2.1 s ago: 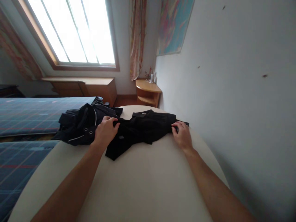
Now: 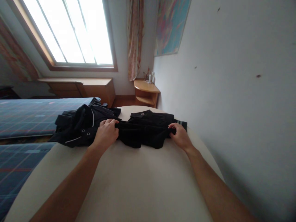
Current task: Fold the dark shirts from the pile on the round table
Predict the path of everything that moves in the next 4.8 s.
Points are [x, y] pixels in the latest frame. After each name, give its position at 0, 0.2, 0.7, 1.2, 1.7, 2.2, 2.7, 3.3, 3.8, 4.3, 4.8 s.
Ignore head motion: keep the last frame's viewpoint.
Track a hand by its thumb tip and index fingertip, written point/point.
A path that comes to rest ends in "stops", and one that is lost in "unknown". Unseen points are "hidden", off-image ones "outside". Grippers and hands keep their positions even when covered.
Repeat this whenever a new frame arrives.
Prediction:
black polo shirt with gray-striped cuffs: [146, 131] [147, 131] [145, 132] [144, 136] [144, 137] [144, 137] [144, 136] [143, 138] [141, 145] [140, 152] [140, 154]
left hand: [115, 128]/[119, 123] [133, 139]/[138, 137] [124, 153]/[130, 154] [100, 145]/[104, 145] [116, 154]/[119, 147] [117, 154]/[121, 151] [113, 147]/[115, 148] [109, 147]/[113, 144] [110, 154]/[107, 156] [133, 187]/[140, 180] [136, 186]/[141, 183]
right hand: [172, 132]/[168, 128] [167, 138]/[162, 132] [165, 133]/[164, 132] [182, 132]/[181, 131] [187, 135]/[184, 134] [161, 143]/[157, 136] [161, 139]/[160, 138] [164, 142]/[161, 138] [161, 174]/[168, 176] [161, 180]/[164, 179] [157, 174]/[161, 174]

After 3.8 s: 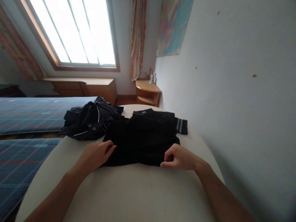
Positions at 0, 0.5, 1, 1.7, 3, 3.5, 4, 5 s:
black polo shirt with gray-striped cuffs: [143, 139] [142, 146] [142, 147] [143, 154] [147, 164] [147, 162] [145, 161] [147, 154]
left hand: [114, 147]/[112, 149] [135, 176]/[143, 170] [138, 175]/[143, 173] [133, 163]/[139, 149] [137, 168]/[139, 154] [140, 165]/[142, 149] [125, 133]/[121, 132] [142, 131]/[142, 124]
right hand: [161, 165]/[168, 167] [161, 170]/[165, 170] [158, 165]/[162, 166] [152, 153]/[148, 144] [159, 168]/[160, 150] [149, 157]/[152, 142] [150, 132]/[152, 124] [150, 122]/[148, 117]

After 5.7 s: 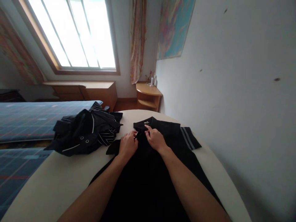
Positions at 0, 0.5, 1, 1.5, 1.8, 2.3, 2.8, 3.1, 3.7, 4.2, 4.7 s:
black polo shirt with gray-striped cuffs: [148, 168] [148, 168] [149, 169] [149, 169] [148, 169] [146, 169] [145, 169] [143, 169] [142, 170] [143, 169] [144, 167]
left hand: [135, 139]/[136, 133] [136, 138]/[140, 133] [139, 137]/[142, 132] [139, 138]/[142, 131] [137, 137]/[139, 132] [136, 131]/[133, 133] [129, 136]/[123, 136] [122, 133]/[118, 131] [102, 118]/[104, 116] [140, 133]/[137, 125] [141, 134]/[139, 127]
right hand: [146, 131]/[145, 125] [143, 133]/[141, 126] [146, 129]/[146, 129] [144, 135]/[139, 134] [147, 129]/[144, 129] [151, 127]/[149, 127] [152, 127]/[149, 126] [153, 127]/[151, 125] [145, 132]/[144, 127] [147, 130]/[147, 132] [146, 131]/[145, 129]

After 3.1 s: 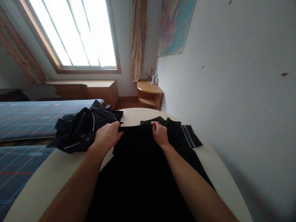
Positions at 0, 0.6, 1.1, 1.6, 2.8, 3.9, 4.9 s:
left hand: [122, 131]/[119, 129] [102, 116]/[104, 114] [141, 131]/[138, 123] [141, 132]/[139, 125] [146, 140]/[148, 132] [147, 141]/[147, 132] [146, 140]/[144, 130]
right hand: [154, 124]/[152, 123] [145, 130]/[145, 125] [147, 128]/[147, 130] [147, 129]/[145, 127] [155, 132]/[158, 125] [167, 128]/[175, 124] [171, 128]/[179, 125]

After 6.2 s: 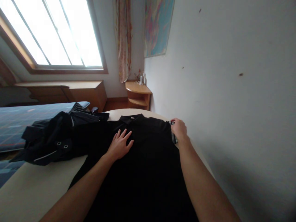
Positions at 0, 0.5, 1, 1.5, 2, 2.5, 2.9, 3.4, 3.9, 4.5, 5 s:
right hand: [174, 125]/[171, 121] [155, 129]/[155, 116] [146, 135]/[149, 131] [150, 136]/[148, 134] [142, 132]/[145, 126] [147, 130]/[150, 123] [148, 129]/[150, 122] [148, 130]/[151, 123] [148, 129]/[153, 122] [146, 127]/[153, 120] [149, 125]/[150, 123]

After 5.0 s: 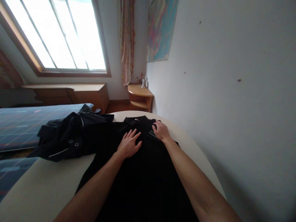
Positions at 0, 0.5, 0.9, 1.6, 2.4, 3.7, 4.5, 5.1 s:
left hand: [141, 142]/[141, 133] [141, 141]/[141, 133] [141, 142]/[143, 133] [148, 151]/[151, 139] [141, 141]/[145, 131] [142, 151]/[146, 151] [139, 147]/[145, 146] [137, 136]/[135, 128]
right hand: [153, 126]/[153, 124] [148, 145]/[150, 133] [156, 138]/[153, 135] [171, 141]/[175, 142] [145, 144]/[144, 142] [143, 123]/[147, 119] [149, 126]/[146, 123] [141, 151]/[145, 138]

